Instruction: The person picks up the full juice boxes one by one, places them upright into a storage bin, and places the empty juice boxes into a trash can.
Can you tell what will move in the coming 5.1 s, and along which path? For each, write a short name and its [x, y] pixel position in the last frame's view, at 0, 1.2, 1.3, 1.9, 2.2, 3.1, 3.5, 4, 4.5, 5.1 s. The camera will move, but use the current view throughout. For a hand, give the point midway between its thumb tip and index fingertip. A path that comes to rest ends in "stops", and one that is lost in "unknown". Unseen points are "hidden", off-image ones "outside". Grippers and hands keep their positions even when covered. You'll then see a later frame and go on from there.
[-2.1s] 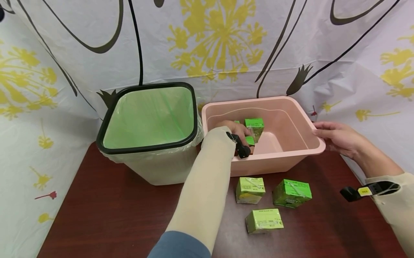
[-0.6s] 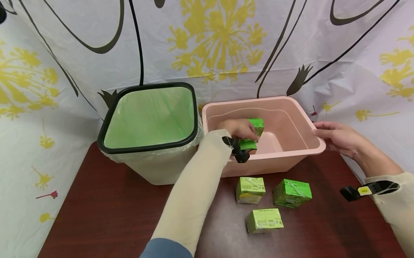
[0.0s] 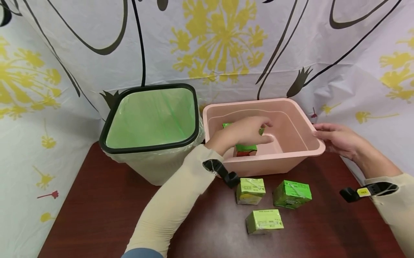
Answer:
left hand: [277, 132] [234, 170] [220, 167] [143, 138] [104, 110] [116, 115] stops
right hand: [314, 132] [313, 132] [313, 132] [313, 132] [314, 132] [314, 132] [313, 133] [329, 133] [328, 166] [300, 189]

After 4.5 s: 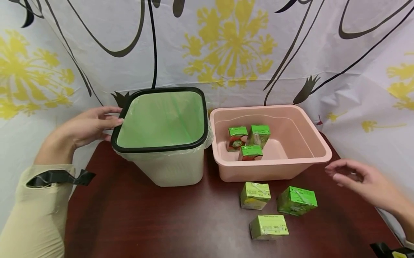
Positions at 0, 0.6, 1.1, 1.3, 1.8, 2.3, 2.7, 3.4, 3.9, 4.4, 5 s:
green juice box: [298, 201] [298, 201] [297, 201] [296, 201] [304, 203] [314, 183] [298, 155] [248, 109] [200, 101] [183, 127] hidden
right hand: [333, 173] [305, 195] [295, 195] [294, 195] [299, 194] [309, 174] [294, 141] [243, 86] [198, 79] [177, 91] [198, 151]

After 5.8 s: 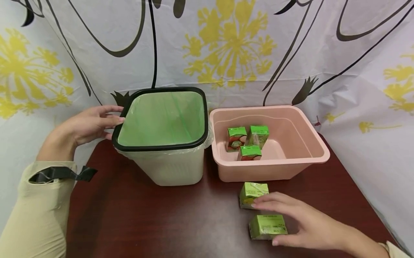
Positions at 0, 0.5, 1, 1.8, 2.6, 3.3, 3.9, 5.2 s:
yellow and white juice box with lime top: [268, 227] [268, 227] [267, 228] [267, 199] [241, 130] [191, 104] [176, 142] [176, 142]
right hand: [267, 224] [272, 228] [264, 225] [262, 191] [234, 112] [187, 85] [182, 111] [268, 199]

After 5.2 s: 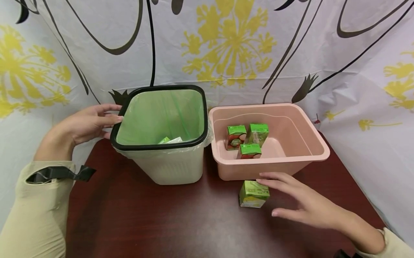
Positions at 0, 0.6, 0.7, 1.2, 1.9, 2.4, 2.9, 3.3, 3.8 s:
yellow and white juice box with lime top: [254, 194] [254, 194] [254, 194] [252, 195] [254, 196] [255, 157] [233, 117] [201, 101] [180, 123]
right hand: [268, 198] [257, 190] [255, 190] [250, 190] [251, 187] [252, 146] [227, 98] [194, 82] [173, 91]

